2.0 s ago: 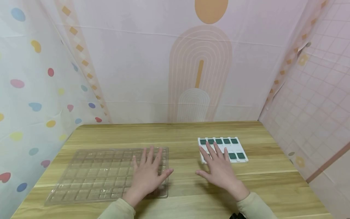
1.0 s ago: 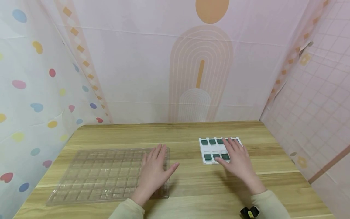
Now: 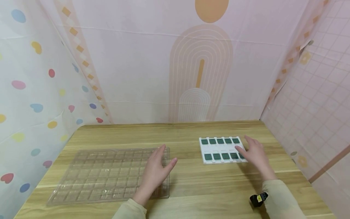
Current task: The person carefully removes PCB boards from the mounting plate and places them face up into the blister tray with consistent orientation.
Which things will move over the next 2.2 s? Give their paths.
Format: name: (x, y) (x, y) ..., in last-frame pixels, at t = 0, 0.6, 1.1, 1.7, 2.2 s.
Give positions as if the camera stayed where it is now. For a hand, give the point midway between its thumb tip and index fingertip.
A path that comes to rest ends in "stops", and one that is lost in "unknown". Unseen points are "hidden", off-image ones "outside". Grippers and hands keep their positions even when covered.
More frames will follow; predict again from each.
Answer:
left hand: (162, 151) (166, 151) (176, 148) (184, 144) (189, 141)

